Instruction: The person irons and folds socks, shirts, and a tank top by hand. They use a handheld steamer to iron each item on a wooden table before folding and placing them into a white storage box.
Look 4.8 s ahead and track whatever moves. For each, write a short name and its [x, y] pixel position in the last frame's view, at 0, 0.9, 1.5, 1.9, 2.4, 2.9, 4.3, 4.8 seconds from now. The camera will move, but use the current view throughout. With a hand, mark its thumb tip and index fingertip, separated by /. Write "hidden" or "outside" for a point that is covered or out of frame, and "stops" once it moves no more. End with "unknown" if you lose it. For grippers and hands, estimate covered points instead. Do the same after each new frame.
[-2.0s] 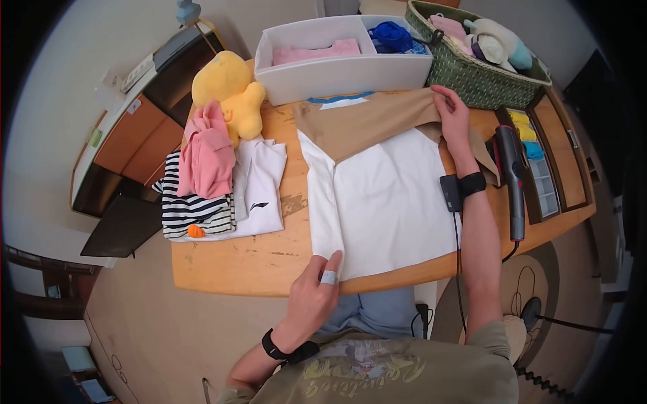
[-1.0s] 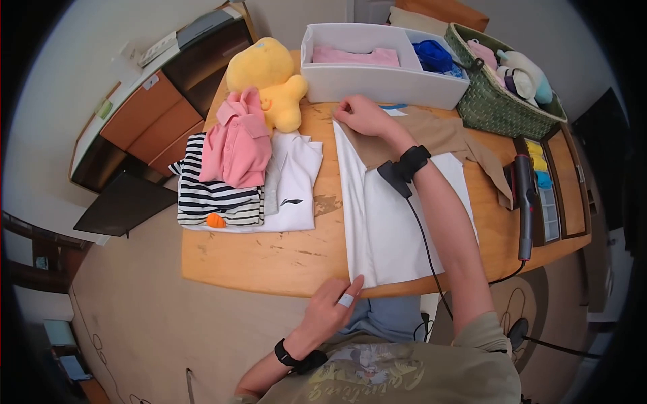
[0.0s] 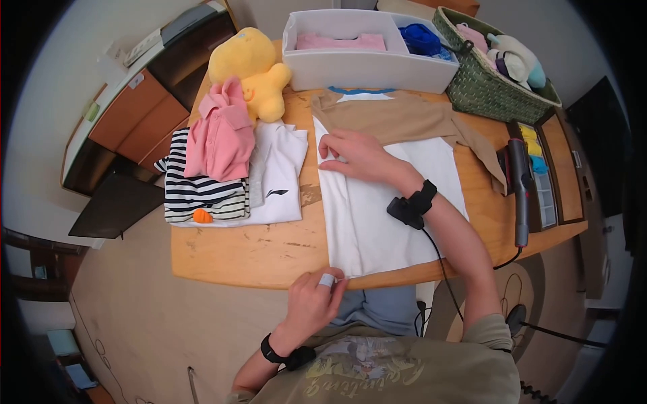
white shirt with tan sleeves and burger print: [384, 186] [390, 181] [394, 175] [390, 176] [385, 176] [382, 171] [388, 179] [387, 175]
left hand: [343, 281]/[338, 276] [336, 279]/[332, 272] [366, 151]/[362, 143] [372, 139]/[376, 130] [352, 111]/[351, 114] [347, 118]/[349, 115] [349, 122]/[350, 121] [358, 115]/[359, 114]
right hand: [325, 166]/[332, 156] [360, 277]/[364, 270] [451, 117]/[459, 123] [452, 118]/[455, 117] [362, 121]/[361, 109] [399, 138]/[393, 124] [482, 169]/[486, 156] [464, 80]/[457, 88]

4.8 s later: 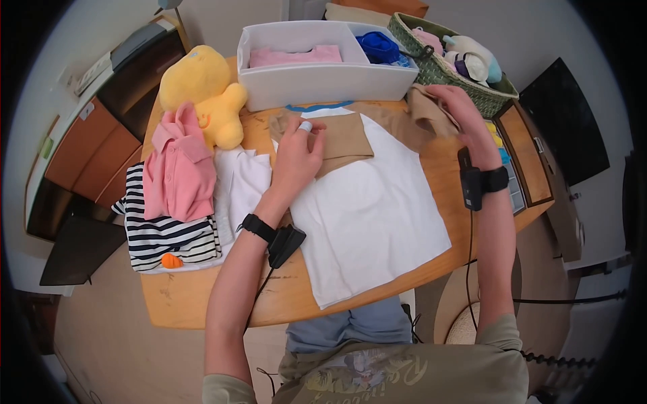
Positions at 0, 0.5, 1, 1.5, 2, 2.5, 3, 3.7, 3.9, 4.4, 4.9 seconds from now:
left hand: [322, 133]/[322, 132] [310, 109]/[309, 100] [296, 117]/[292, 101] [279, 116]/[275, 104] [273, 116]/[268, 107] [271, 117]/[267, 108] [273, 114]/[265, 110] [298, 114]/[287, 104] [290, 112]/[288, 103] [312, 123]/[296, 103] [313, 131]/[302, 117]
right hand: [430, 87]/[422, 96] [375, 112]/[364, 112] [429, 204]/[437, 196] [417, 242]/[423, 222] [412, 197]/[411, 166] [394, 196]/[396, 164] [399, 199]/[403, 191] [349, 148]/[342, 140] [348, 154]/[345, 139] [353, 141]/[347, 135] [359, 129]/[358, 102]

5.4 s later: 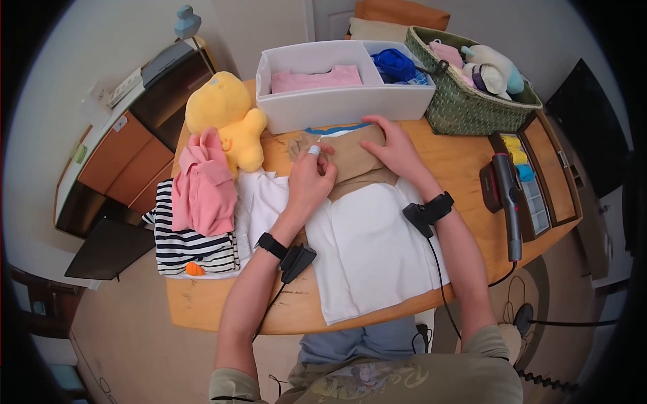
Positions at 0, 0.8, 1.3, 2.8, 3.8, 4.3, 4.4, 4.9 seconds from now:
white shirt with tan sleeves and burger print: [366, 214] [367, 214] [367, 215] [370, 222] [377, 267] [372, 245] [369, 231] [368, 227]
left hand: [329, 164]/[328, 153] [334, 163]/[329, 158] [331, 166]/[328, 162] [349, 331]/[347, 287] [319, 357]/[333, 349] [317, 215]/[314, 209] [313, 198]/[309, 193] [310, 191]/[302, 182]
right hand: [364, 144]/[364, 119] [368, 149]/[368, 139] [371, 152]/[370, 144] [416, 301]/[431, 255] [446, 332]/[443, 323] [421, 203]/[419, 197] [418, 190]/[416, 185] [414, 187]/[413, 175]

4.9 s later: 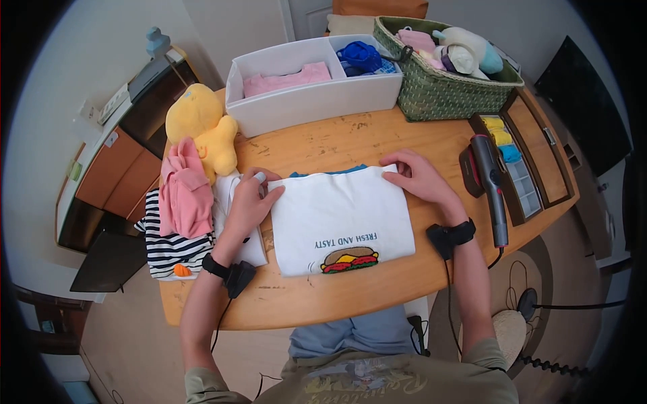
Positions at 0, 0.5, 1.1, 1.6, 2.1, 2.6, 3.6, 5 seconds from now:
white shirt with tan sleeves and burger print: [342, 220] [342, 220] [349, 161] [349, 223] [347, 224] [348, 219] [360, 234] [364, 239]
gray and pink handheld steamer: [486, 175] [486, 175] [486, 175] [486, 175] [486, 175] [486, 175] [486, 175] [473, 185]
left hand: [281, 190]/[273, 181] [291, 193]/[282, 181] [268, 182]/[273, 162] [271, 252]/[286, 239] [341, 298]/[355, 276] [377, 298]/[385, 277] [377, 310]/[373, 290] [341, 280]/[319, 239]
right hand: [385, 177]/[384, 165] [377, 186]/[383, 171] [425, 182]/[438, 167] [377, 295]/[384, 281] [401, 182]/[406, 172] [387, 190]/[396, 186] [407, 195]/[418, 185] [484, 185]/[478, 171]

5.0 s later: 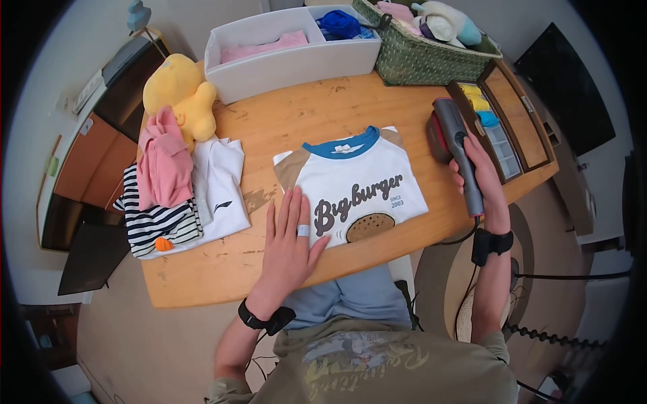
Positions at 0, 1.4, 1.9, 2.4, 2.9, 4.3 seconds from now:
gray and pink handheld steamer: [453, 141] [379, 176] [411, 170] [442, 170] [421, 194] [316, 201]
right hand: [464, 141]/[457, 130] [395, 194]/[393, 167] [428, 183]/[427, 161] [453, 185]/[453, 160] [434, 220]/[431, 190] [344, 223]/[348, 179]

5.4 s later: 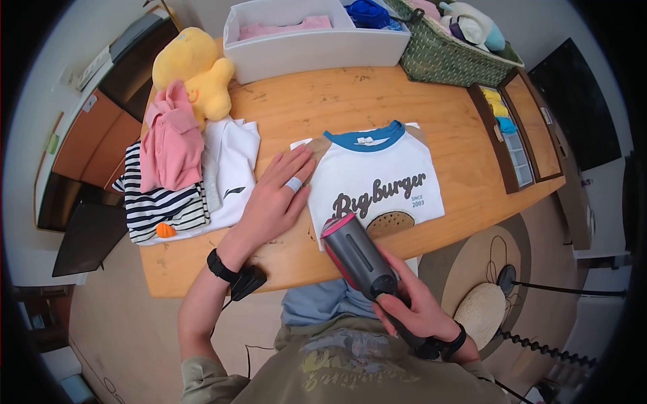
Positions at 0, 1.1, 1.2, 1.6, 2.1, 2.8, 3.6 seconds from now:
gray and pink handheld steamer: [364, 265] [443, 169] [448, 169] [467, 172] [437, 196] [455, 186] [465, 173]
left hand: [307, 189]/[314, 162] [337, 237]/[357, 204] [337, 236]/[357, 204] unknown
right hand: [380, 298]/[379, 245] [457, 182]/[455, 163] [463, 180]/[459, 163] [480, 181]/[475, 166] [450, 218]/[451, 189] [469, 204]/[468, 183] [480, 182]/[472, 166]

